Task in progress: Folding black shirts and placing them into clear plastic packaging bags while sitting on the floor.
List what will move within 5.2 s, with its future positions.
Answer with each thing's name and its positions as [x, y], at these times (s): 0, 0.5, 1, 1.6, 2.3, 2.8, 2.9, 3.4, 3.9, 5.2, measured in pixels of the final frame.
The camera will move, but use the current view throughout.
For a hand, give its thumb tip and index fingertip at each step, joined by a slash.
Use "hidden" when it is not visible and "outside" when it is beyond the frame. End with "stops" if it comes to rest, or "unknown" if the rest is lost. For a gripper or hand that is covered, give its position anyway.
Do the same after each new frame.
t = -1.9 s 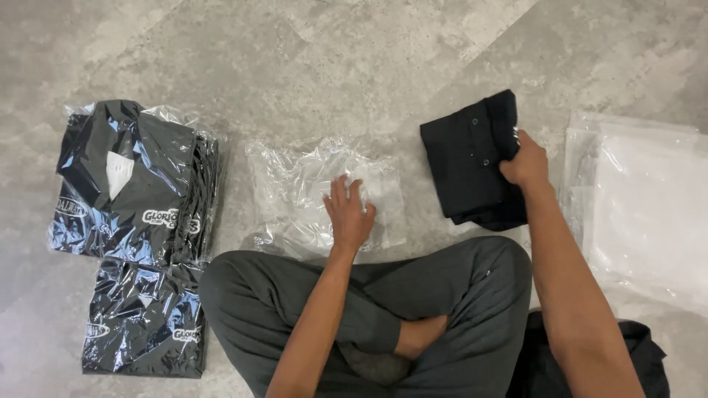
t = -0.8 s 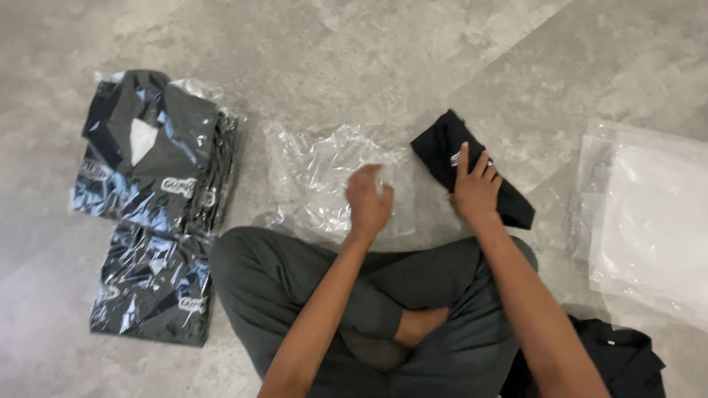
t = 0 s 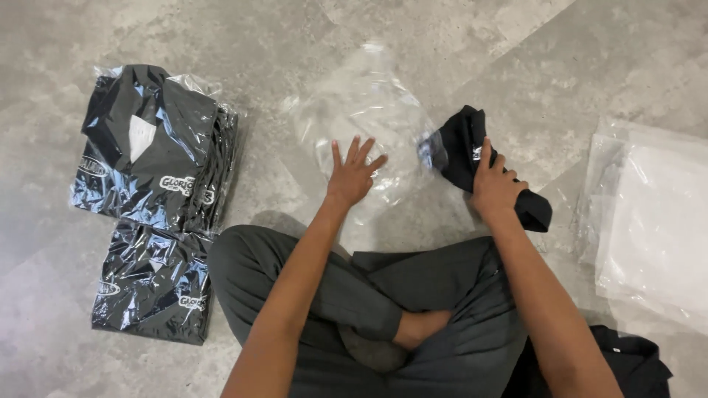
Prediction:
folded black shirt: [485, 169] [523, 150] [404, 211] [392, 217] [404, 195] [391, 194] [389, 192] [389, 187] [399, 176] [409, 157]
clear plastic bag: [360, 135] [379, 127] [372, 114] [362, 107] [352, 110] [354, 111] [351, 110] [348, 104] [377, 98] [379, 112]
left hand: [368, 179]/[383, 160] [372, 190]/[372, 170] [370, 173]/[370, 169] [360, 149]/[363, 148] [369, 160]/[373, 156] [381, 163]/[379, 158] [382, 162]/[383, 159] [390, 174]/[394, 172] [349, 167]/[321, 158] [377, 195]/[375, 194]
right hand: [479, 198]/[487, 140] [511, 173]/[540, 137] [399, 228]/[411, 200] [398, 236]/[412, 189] [400, 204]/[407, 186] [372, 202]/[391, 175] [374, 201]/[393, 177] [374, 196]/[391, 179] [387, 181]/[415, 159] [393, 165]/[413, 146]

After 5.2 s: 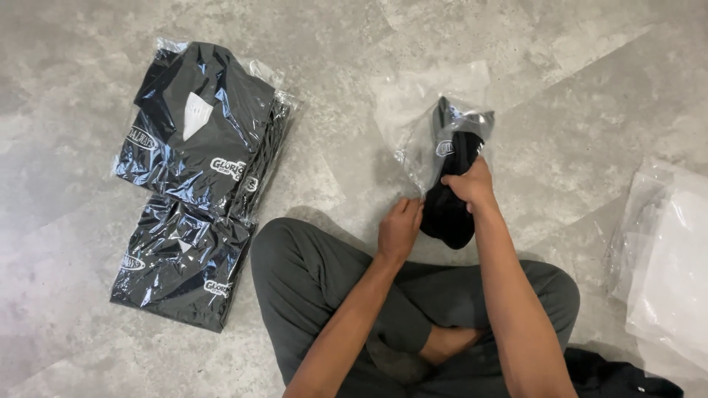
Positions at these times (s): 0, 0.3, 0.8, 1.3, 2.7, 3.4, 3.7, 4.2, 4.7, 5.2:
folded black shirt: [457, 172] [451, 164] [465, 177] [463, 180] [426, 138] [421, 139] [418, 133] [417, 138] [421, 157] [420, 155]
clear plastic bag: [434, 124] [426, 119] [443, 131] [442, 137] [425, 140] [419, 145] [418, 141] [416, 145] [421, 164] [419, 165]
left hand: [421, 207]/[419, 205] [416, 204]/[415, 203] [409, 199]/[410, 195] [423, 213]/[425, 216] [433, 225]/[432, 226] [427, 231]/[429, 233] [427, 227]/[427, 229] [416, 218]/[392, 214] [370, 221]/[369, 214] [364, 225]/[360, 211]
right hand: [441, 178]/[462, 162] [450, 175]/[466, 152] [467, 190]/[488, 162] [453, 190]/[477, 170] [461, 102]/[453, 106] [386, 193]/[408, 134] [383, 191]/[406, 129] [434, 192]/[445, 162] [422, 223]/[437, 194] [407, 215]/[403, 189]

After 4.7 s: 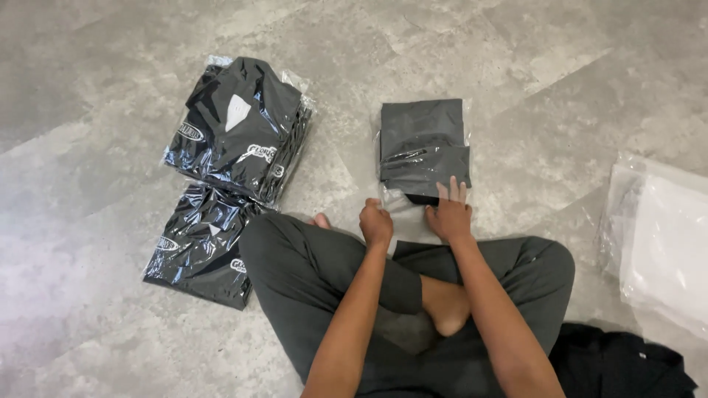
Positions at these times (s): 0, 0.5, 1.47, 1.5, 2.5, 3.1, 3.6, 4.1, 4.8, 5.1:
clear plastic bag: [424, 156] [422, 155] [423, 152] [424, 152] [423, 146] [422, 149] [425, 145] [425, 147] [424, 144] [424, 140]
left hand: [380, 209]/[378, 203] [374, 212]/[370, 199] [378, 213]/[374, 201] [377, 213]/[374, 202] [401, 205]/[402, 173] [398, 217]/[391, 180] [390, 227]/[391, 198] [389, 228]/[392, 208] [387, 210]/[390, 212] [387, 189]/[389, 195]
right hand: [427, 207]/[439, 182] [413, 200]/[408, 177] [473, 207]/[465, 198] [479, 206]/[474, 197] [484, 212]/[487, 214] [491, 217]/[489, 220] [477, 209]/[468, 201] [475, 208]/[478, 207] [477, 196]/[477, 198] [480, 183]/[476, 189]

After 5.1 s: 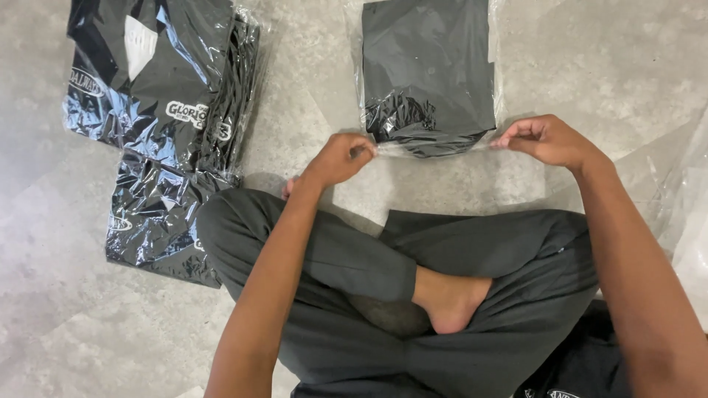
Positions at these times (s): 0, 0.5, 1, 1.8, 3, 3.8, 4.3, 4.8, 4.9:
folded black shirt: [428, 75] [427, 68] [426, 70] [426, 61] [425, 63] [425, 61] [424, 71] [452, 61] [458, 70]
clear plastic bag: [428, 77] [427, 70] [426, 72] [426, 63] [425, 66] [425, 63] [424, 74] [455, 64] [458, 70]
left hand: [374, 152]/[379, 158] [369, 130]/[368, 133] [364, 133]/[354, 123] [428, 127]/[424, 72] [429, 127]/[425, 74] [431, 124]/[425, 71] [443, 145]/[455, 155] [441, 88]/[445, 81] [419, 85]/[423, 82]
right hand: [504, 142]/[498, 149] [501, 126]/[495, 133] [497, 124]/[511, 125] [432, 129]/[438, 75] [432, 130]/[433, 77] [432, 128]/[433, 75] [477, 42]/[516, 26] [513, 83]/[522, 75] [516, 112]/[518, 100]

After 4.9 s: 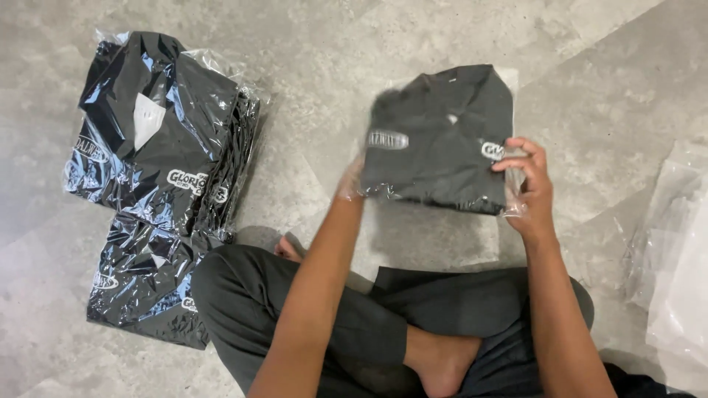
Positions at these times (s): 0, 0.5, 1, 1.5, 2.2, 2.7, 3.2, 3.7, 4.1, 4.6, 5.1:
folded black shirt: [438, 140] [430, 159] [431, 156] [428, 161] [206, 236] [132, 296] [155, 264] [122, 284] stops
clear plastic bag: [438, 140] [430, 156] [431, 155] [428, 159] [212, 227] [137, 290] [160, 260] [119, 285] stops
folded black shirt: [631, 386] [631, 386] [631, 386] [631, 386] [631, 386] [631, 386] [631, 386] [631, 386] [631, 386] [521, 390] [532, 389]
left hand: [405, 145]/[408, 142] [406, 147]/[404, 114] [422, 151]/[423, 118] [394, 155]/[375, 125] [136, 233]/[128, 225] [72, 302]/[71, 298] [108, 255]/[93, 248] [269, 270]/[282, 263] outside outside outside
right hand: [491, 181]/[493, 169] [459, 154]/[471, 128] [429, 152]/[443, 118] [449, 156]/[484, 127] [287, 223]/[284, 222] [187, 290]/[202, 287] [197, 264]/[232, 250] [294, 296]/[285, 272] outside outside outside

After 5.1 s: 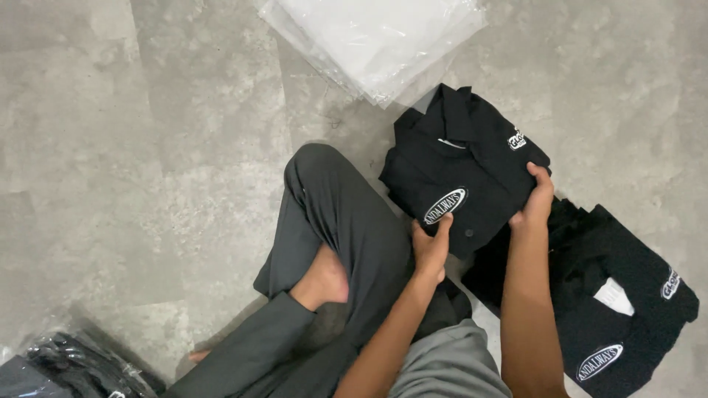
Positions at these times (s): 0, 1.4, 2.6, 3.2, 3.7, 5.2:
folded black shirt: [465, 171] [198, 204] [201, 219] stops
clear plastic bag: hidden hidden outside outside [257, 93] [137, 268]
left hand: [449, 211]/[423, 212] [191, 266]/[155, 256] [275, 188]/[268, 174] [334, 92]/[324, 87] [208, 151]/[213, 147] [191, 278]/[139, 269]
right hand: [525, 157]/[520, 155] [185, 170]/[183, 153] [353, 80]/[359, 58] [307, 69]/[311, 65] [302, 34]/[325, 8] [195, 200]/[189, 194]

